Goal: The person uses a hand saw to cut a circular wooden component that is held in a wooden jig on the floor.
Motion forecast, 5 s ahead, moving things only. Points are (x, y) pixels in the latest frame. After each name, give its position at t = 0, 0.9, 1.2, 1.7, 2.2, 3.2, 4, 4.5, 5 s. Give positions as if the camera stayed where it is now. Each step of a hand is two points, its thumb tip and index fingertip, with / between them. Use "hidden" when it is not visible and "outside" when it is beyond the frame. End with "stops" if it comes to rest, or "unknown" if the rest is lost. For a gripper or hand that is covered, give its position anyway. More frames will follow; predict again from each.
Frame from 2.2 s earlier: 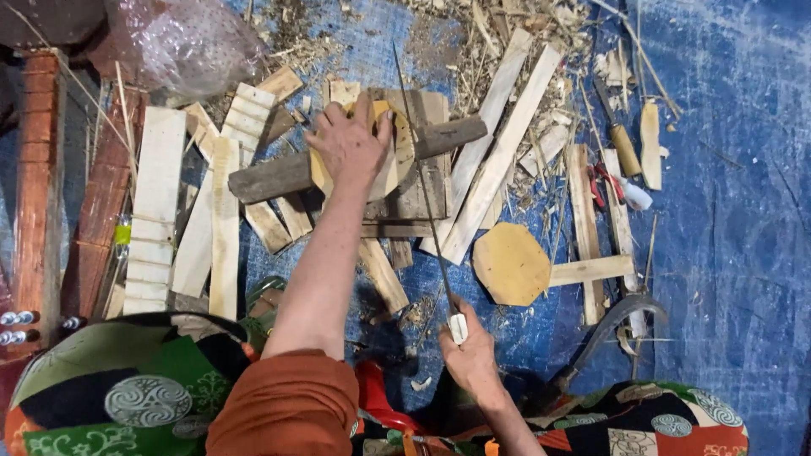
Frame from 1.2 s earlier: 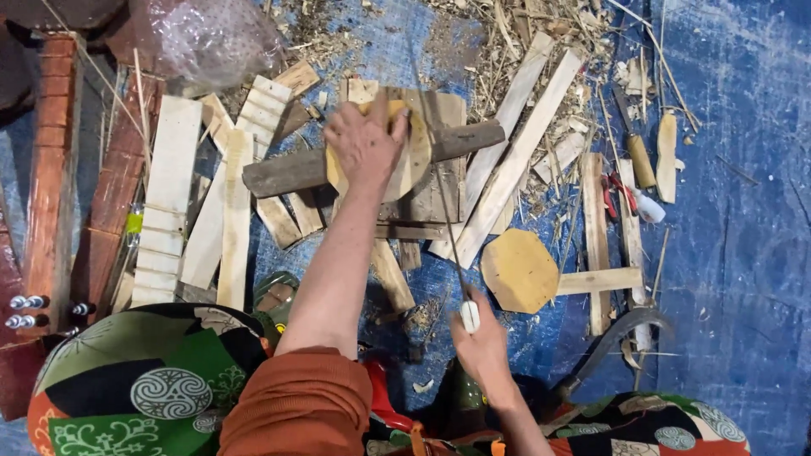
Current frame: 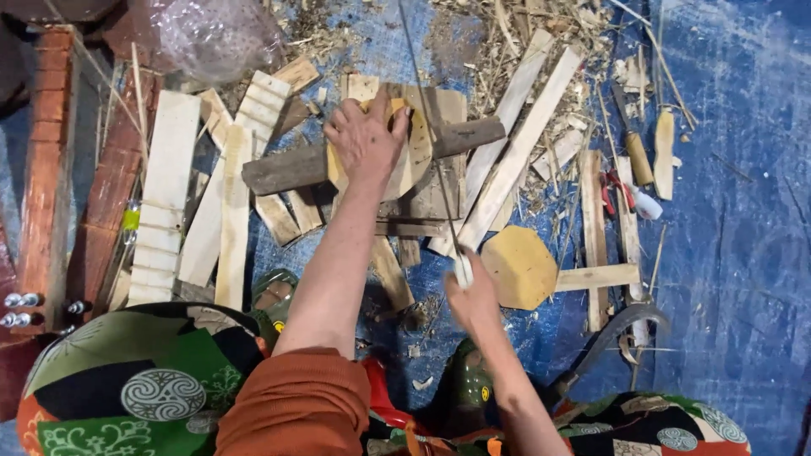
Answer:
hand saw with white handle: (435, 142) (437, 182) (427, 118) (426, 121) (421, 113) (424, 120) (436, 192) (430, 181) (412, 109)
yellow octagonal wooden body: (379, 149) (377, 149) (375, 145) (375, 142) (373, 142) (373, 147) (372, 143) (371, 145) (357, 125)
left hand: (403, 108)/(385, 92) (400, 102)/(376, 83) (401, 101)/(377, 84) (397, 97)/(377, 94) (395, 97)/(374, 87) (399, 100)/(376, 83) (391, 93)/(373, 90) (390, 98)/(371, 90) (381, 74)/(362, 63)
right hand: (449, 273)/(461, 244) (456, 320)/(468, 283) (446, 266)/(454, 232) (443, 259)/(452, 229) (438, 250)/(450, 220) (440, 263)/(452, 230) (453, 323)/(461, 290) (453, 318)/(461, 281) (425, 235)/(436, 203)

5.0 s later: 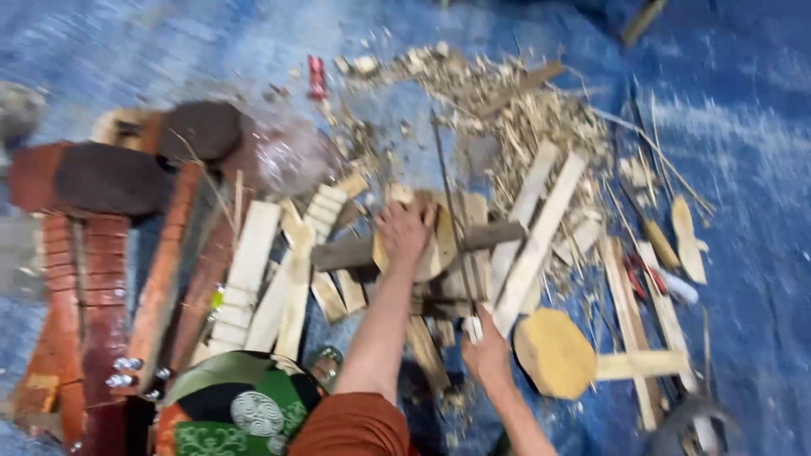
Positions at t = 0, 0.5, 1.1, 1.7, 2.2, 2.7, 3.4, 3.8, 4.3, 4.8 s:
hand saw with white handle: (456, 231) (470, 235) (471, 233) (476, 261) stops
yellow octagonal wooden body: (413, 242) (429, 247) stops
left hand: (432, 206)/(419, 200) (451, 216)/(437, 204) (449, 213)/(435, 202) (450, 207)/(437, 192) (451, 207)/(437, 194) stops
right hand: (468, 336)/(478, 307) (478, 343)/(489, 313) (478, 343)/(489, 309) (479, 370)/(492, 331) (476, 367)/(486, 333) (476, 365)/(485, 333) (476, 368)/(485, 332) stops

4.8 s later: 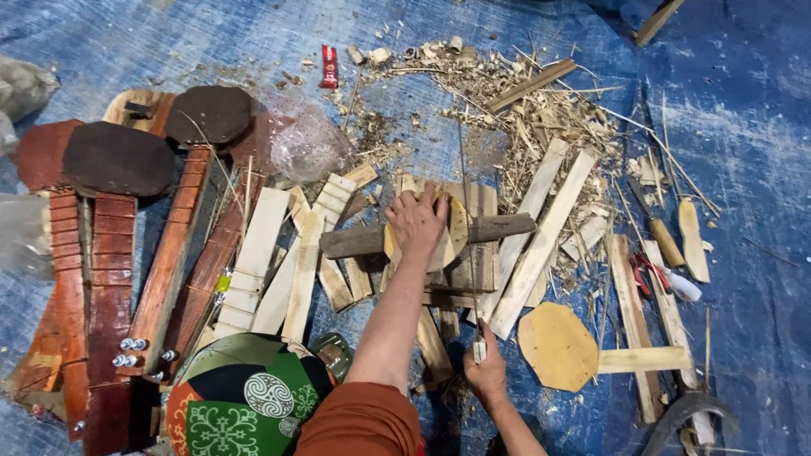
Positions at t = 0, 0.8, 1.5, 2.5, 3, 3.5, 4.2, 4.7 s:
hand saw with white handle: (470, 244) (477, 260) (483, 269) (476, 252) (480, 273) (472, 249) (474, 265) (471, 252)
yellow octagonal wooden body: (426, 232) (425, 235) (428, 238) (428, 243) stops
left hand: (445, 194)/(431, 181) (439, 200)/(429, 194) (441, 202)/(431, 198) (442, 207)/(432, 206) (443, 208)/(432, 200) (442, 211)/(434, 216) (439, 208)/(430, 209) (437, 207)/(430, 211)
right hand: (473, 354)/(481, 319) (488, 376)/(505, 351) (498, 389)/(514, 364) (485, 362)/(499, 350) (493, 389)/(505, 366) (479, 361)/(495, 341) (490, 384)/(503, 362) (482, 365)/(494, 347)

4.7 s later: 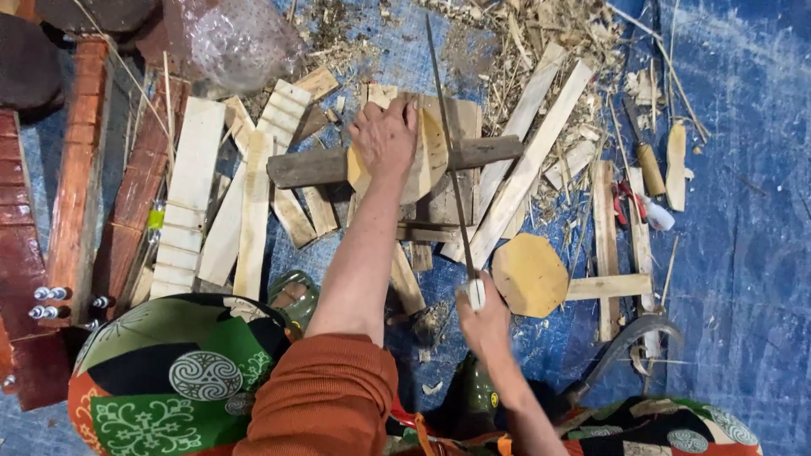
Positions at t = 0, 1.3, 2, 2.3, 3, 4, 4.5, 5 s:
hand saw with white handle: (451, 165) (453, 176) (445, 149) (447, 173) (454, 199) (441, 142) stops
right hand: (457, 293)/(468, 271) (463, 307)/(474, 283) (458, 283)/(471, 257) (465, 305)/(475, 277) (469, 334)/(480, 304) (452, 270)/(465, 247) (452, 266)/(463, 243) (455, 275)/(465, 246)

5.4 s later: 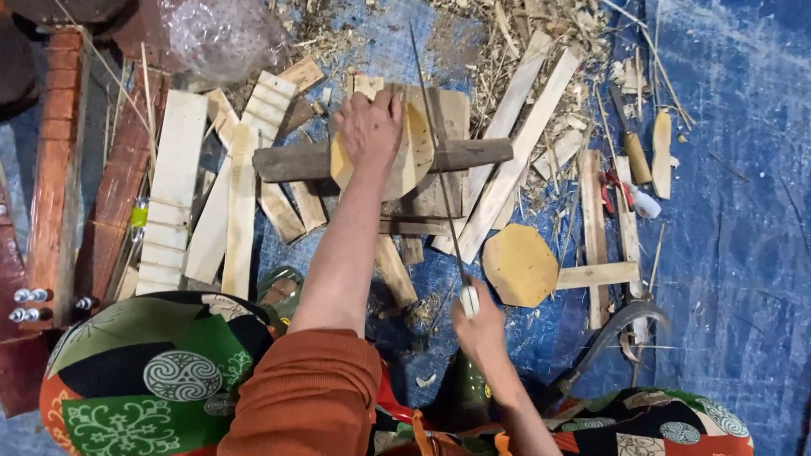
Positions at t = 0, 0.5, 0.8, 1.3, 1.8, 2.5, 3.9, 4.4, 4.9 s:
hand saw with white handle: (442, 174) (440, 189) (436, 168) (432, 148) (430, 118) (441, 143) (444, 163) (444, 178) (439, 178)
yellow octagonal wooden body: (381, 151) (379, 152) (379, 147) (377, 143) (376, 147) (387, 133) (385, 134) (380, 134) (374, 131)
left hand: (397, 95)/(385, 92) (393, 97)/(379, 100) (389, 88)/(379, 101) (386, 85)/(373, 97) (394, 91)/(379, 101) (424, 173)/(392, 94) (421, 177)/(398, 93) (419, 175)/(393, 92) (413, 170)/(387, 91)
right hand: (457, 308)/(469, 278) (458, 321)/(468, 289) (447, 296)/(460, 270) (441, 281)/(454, 254) (432, 251)/(444, 229) (447, 266)/(457, 237) (457, 285)/(468, 260) (451, 303)/(462, 273) (453, 302)/(463, 274)

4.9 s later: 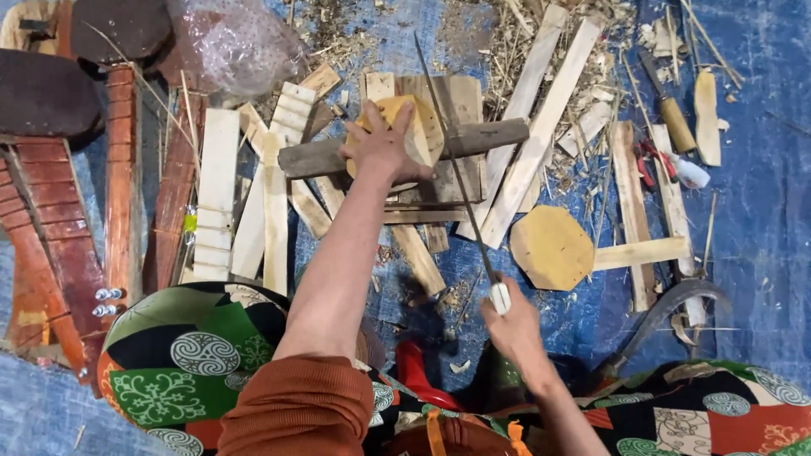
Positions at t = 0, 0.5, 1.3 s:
hand saw with white handle: (460, 177) (458, 184) (465, 135)
right hand: (481, 300)/(494, 271) (485, 308)/(494, 280) (469, 237)/(482, 211)

